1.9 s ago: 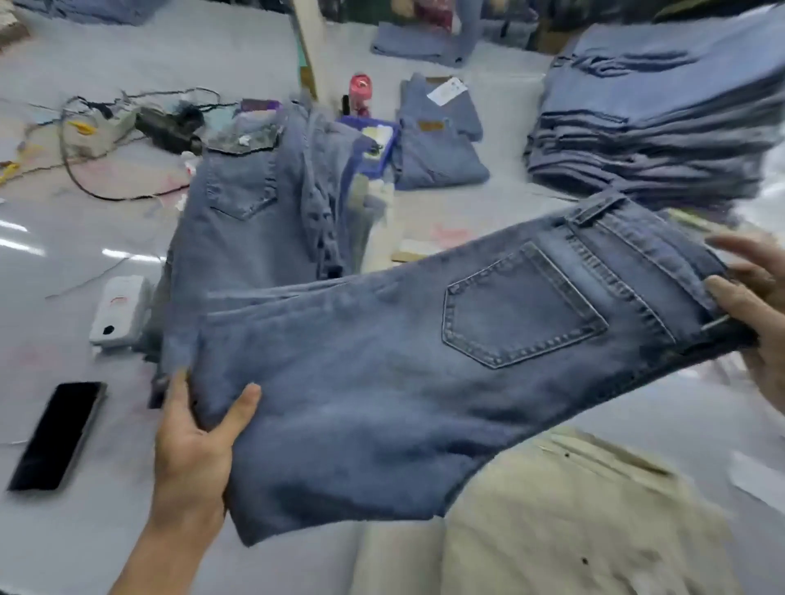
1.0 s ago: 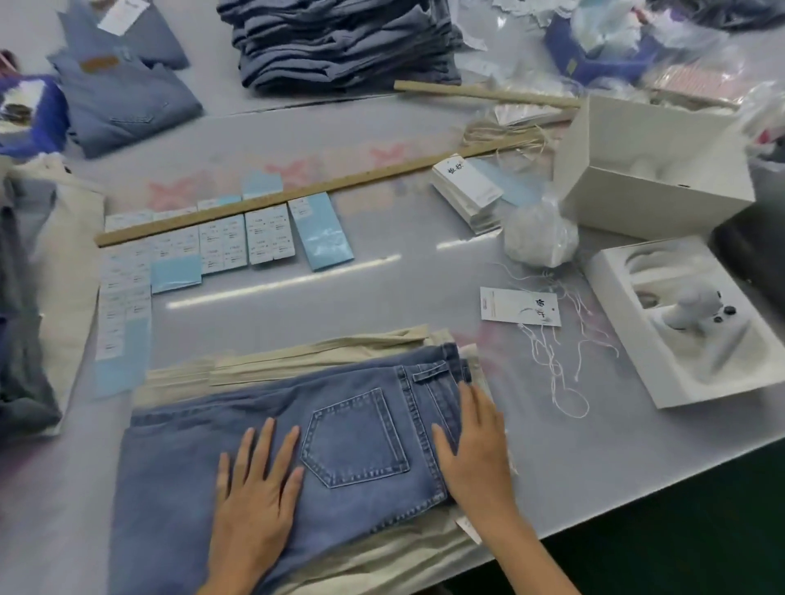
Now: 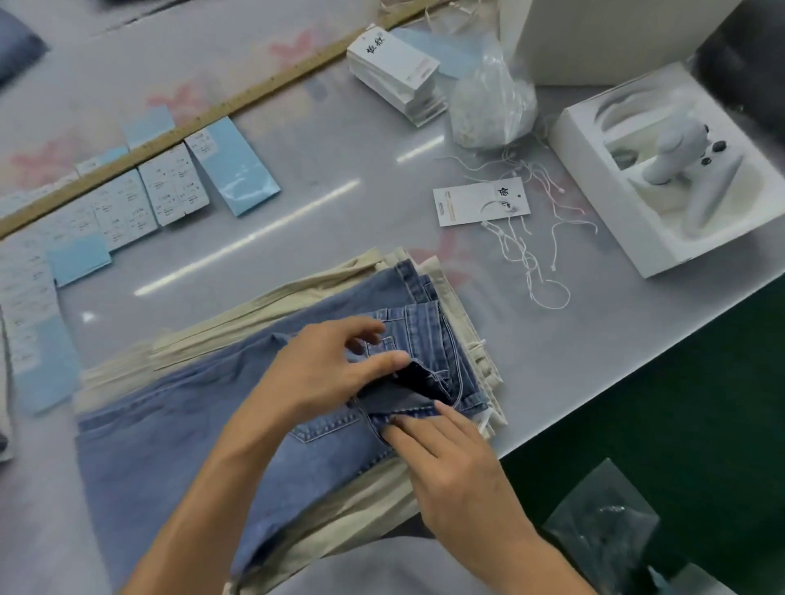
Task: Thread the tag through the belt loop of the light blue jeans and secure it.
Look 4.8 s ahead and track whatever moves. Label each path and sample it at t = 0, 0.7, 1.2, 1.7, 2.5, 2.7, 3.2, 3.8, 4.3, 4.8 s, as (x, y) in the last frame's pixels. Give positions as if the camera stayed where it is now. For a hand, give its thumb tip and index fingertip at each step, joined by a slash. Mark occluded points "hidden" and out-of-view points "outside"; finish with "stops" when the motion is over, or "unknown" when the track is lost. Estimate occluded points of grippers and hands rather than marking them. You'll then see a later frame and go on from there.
left hand: (409, 354)/(392, 339) (365, 309)/(377, 320) (461, 365)/(417, 354) (419, 369)/(381, 390) (320, 334)/(322, 357) (318, 332)/(320, 354) (351, 396)/(341, 380) (356, 370)/(354, 392) (390, 422)/(371, 391) (344, 383)/(331, 392)
right hand: (410, 458)/(386, 431) (395, 442)/(374, 422) (410, 460)/(380, 444) (457, 374)/(452, 353) (429, 387)/(422, 358) (425, 391)/(419, 360) (420, 386)/(421, 356) (415, 433)/(436, 367) (394, 398)/(409, 374) (387, 460)/(395, 394)

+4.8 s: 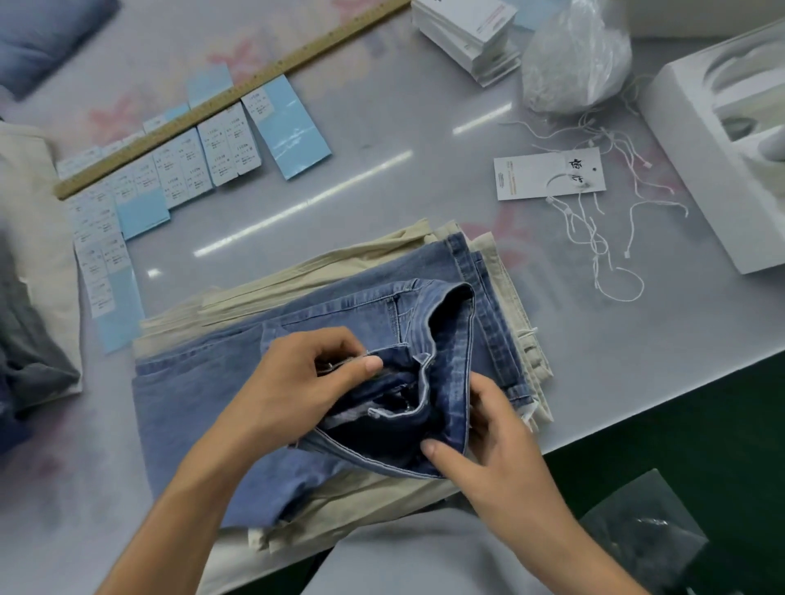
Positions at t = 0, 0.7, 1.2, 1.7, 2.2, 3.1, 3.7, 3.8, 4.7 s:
light blue jeans: (313, 380) (306, 382) (307, 380) (319, 399) (412, 338) stops
white size sticker: (245, 157) (245, 157) (245, 157) (245, 157) (245, 157) (245, 157) (245, 157) (243, 155) (363, 172)
left hand: (383, 358)/(369, 365) (376, 360)/(365, 356) (360, 475)/(395, 376) (422, 295)/(424, 263) (357, 288)/(365, 268) (186, 239)/(194, 224) (229, 184)/(227, 174) (227, 182)/(226, 173) (353, 159)/(353, 162)
right hand: (421, 442)/(435, 375) (451, 414)/(452, 361) (449, 490)/(465, 355) (492, 342)/(502, 304) (352, 290)/(350, 273) (222, 227)/(208, 221) (252, 166)/(252, 162) (251, 163)/(250, 161) (370, 169)/(370, 166)

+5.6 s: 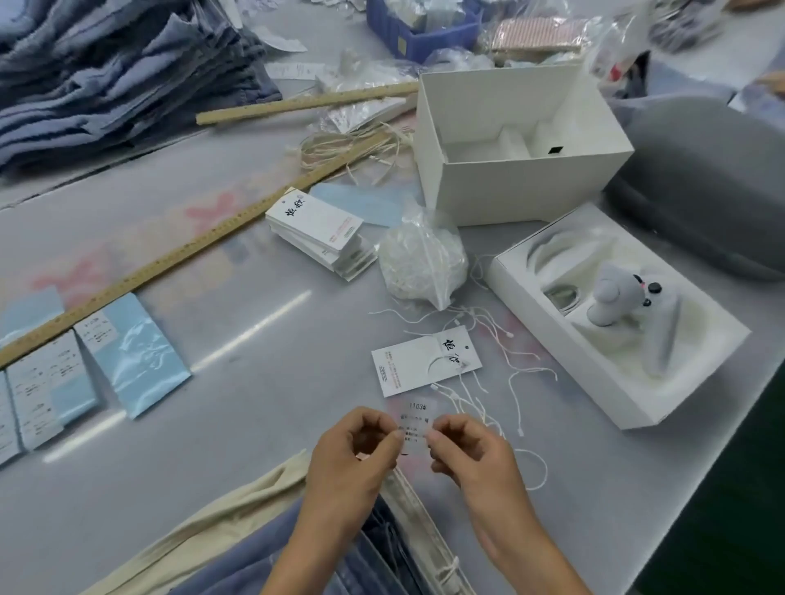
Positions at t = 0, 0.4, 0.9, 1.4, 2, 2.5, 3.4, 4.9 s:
white size sticker: (415, 426) (464, 426) (467, 449) (454, 463) (407, 436) (401, 445) (340, 496) outside
white hang tag: (426, 361) (426, 361) (430, 370) (422, 362) (408, 443) (397, 440) (339, 492) (294, 588)
white tag string: hidden hidden hidden hidden hidden hidden (452, 380) (307, 525)
left hand: (399, 435)/(398, 435) (394, 366)/(392, 338) (394, 354)/(397, 346) (390, 351)/(384, 366) (373, 456)/(387, 444) (394, 470)/(387, 443) (319, 451)/(339, 468) (303, 548)/(314, 542)
right hand: (425, 433)/(425, 428) (475, 438)/(476, 444) (475, 461)/(480, 467) (461, 477)/(464, 481) (420, 449)/(420, 455) (408, 463)/(425, 453) (448, 394)/(442, 386) (310, 506)/(311, 484)

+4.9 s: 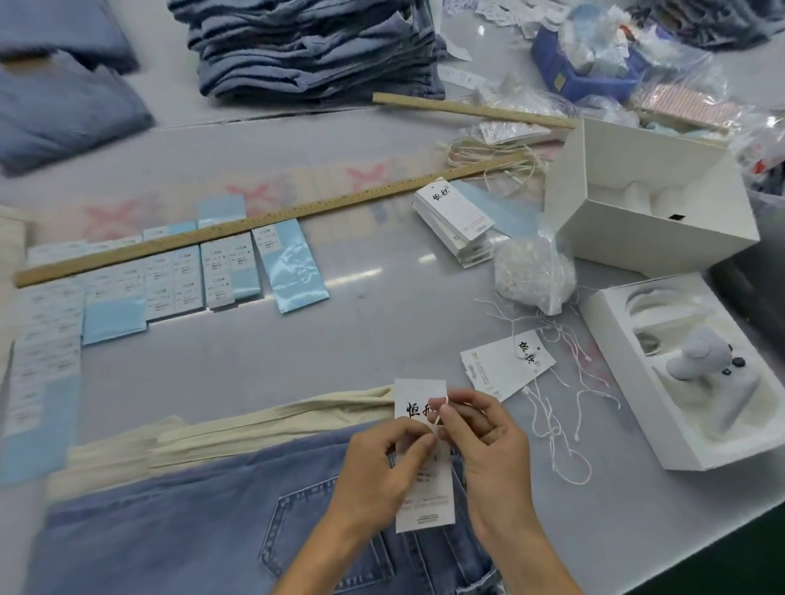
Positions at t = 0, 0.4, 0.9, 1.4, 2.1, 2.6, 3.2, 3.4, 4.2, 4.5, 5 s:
white size sticker: (424, 472) (419, 484) (385, 518) (344, 525) (343, 546) (348, 549) (317, 542) (297, 543) (314, 555) (321, 571) hidden
white hang tag: (423, 456) (417, 466) (383, 504) (345, 509) (341, 535) (349, 549) (319, 536) (297, 536) (313, 552) (321, 562) (509, 561)
white tag string: (439, 421) (428, 434) (429, 460) (388, 497) (362, 465) (346, 458) (327, 465) (332, 461) (319, 486) (311, 483) (351, 469)
left hand: (436, 433)/(439, 434) (429, 447)/(431, 446) (391, 475)/(391, 484) (350, 496)/(361, 495) (347, 506)/(348, 460) (323, 483)/(342, 448) (299, 461)/(318, 447) (301, 462)/(318, 457) (300, 476)/(309, 482) (279, 463)/(277, 473) (338, 454)/(341, 453)
right hand: (442, 410)/(449, 395) (433, 415)/(442, 400) (439, 455)/(428, 425) (374, 498)/(371, 492) (352, 461)/(351, 464) (347, 464)/(338, 460) (315, 465)/(310, 464) (318, 458)/(312, 462) (305, 484)/(311, 494) (335, 467)/(340, 449) (363, 473)/(354, 457)

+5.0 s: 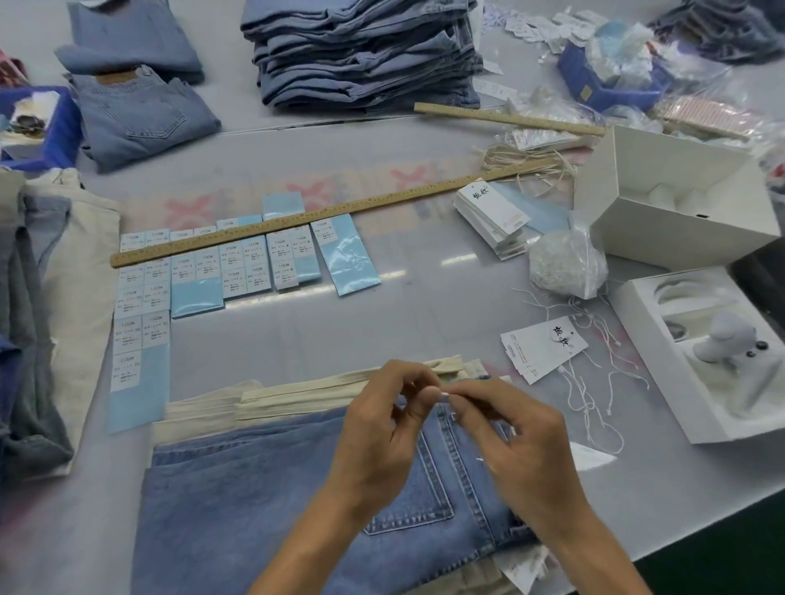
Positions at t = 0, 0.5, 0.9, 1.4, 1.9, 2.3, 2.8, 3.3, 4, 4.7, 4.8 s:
white hang tag: (581, 458) (576, 479) (553, 481) (518, 417) (515, 410) (526, 433) stops
white tag string: (444, 395) (489, 426) (473, 417) (449, 381) (446, 375) (461, 379) (486, 404) (479, 413) (472, 418) stops
left hand: (436, 381)/(435, 384) (471, 401)/(466, 401) (456, 407)/(467, 402) (421, 365)/(426, 366) (418, 354)/(424, 352) (444, 348)/(447, 350) (484, 395)/(502, 393) (479, 412)/(474, 396) (469, 414)/(464, 390) (465, 418)/(462, 395) (464, 418)/(460, 395)
right hand: (453, 399)/(445, 387) (485, 425)/(480, 430) (472, 420)/(468, 413) (530, 405)/(532, 369) (492, 435)/(489, 416) (481, 415)/(483, 406) (488, 411)/(488, 405) (487, 419)/(483, 413) (474, 424)/(473, 418) stops

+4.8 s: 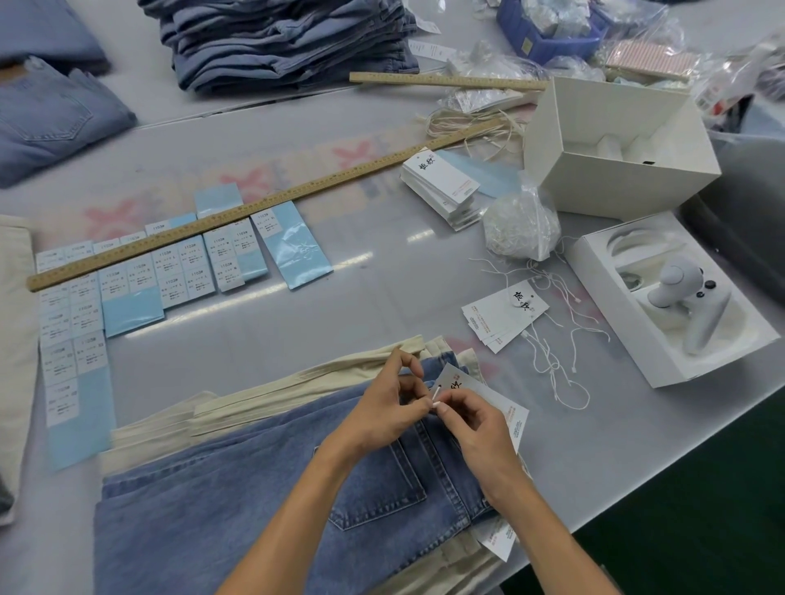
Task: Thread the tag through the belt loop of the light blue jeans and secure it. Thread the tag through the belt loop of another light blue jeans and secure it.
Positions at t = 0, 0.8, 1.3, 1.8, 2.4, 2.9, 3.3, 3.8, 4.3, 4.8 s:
white size sticker: hidden hidden hidden hidden hidden (400, 474) (338, 464) (332, 445) stops
white hang tag: (486, 404) (486, 403) (485, 403) (486, 405) (467, 419) (400, 471) (339, 464) (329, 450) stops
white tag string: (435, 397) (435, 398) (436, 399) (438, 394) (416, 395) stops
left hand: (427, 400)/(420, 377) (427, 399)/(420, 381) (427, 398)/(420, 379) (441, 395)/(434, 395) (408, 383)/(413, 383) (396, 463)/(391, 446) (326, 457)/(325, 448) (317, 452)/(309, 429) (217, 439)/(211, 423) outside
right hand: (437, 405)/(433, 401) (438, 403)/(433, 399) (438, 404)/(433, 402) (440, 404)/(436, 400) (461, 400)/(461, 392) (410, 450)/(413, 446) (366, 459)/(377, 469) (348, 451)/(334, 427) (325, 423)/(297, 405) (193, 494)/(188, 479)

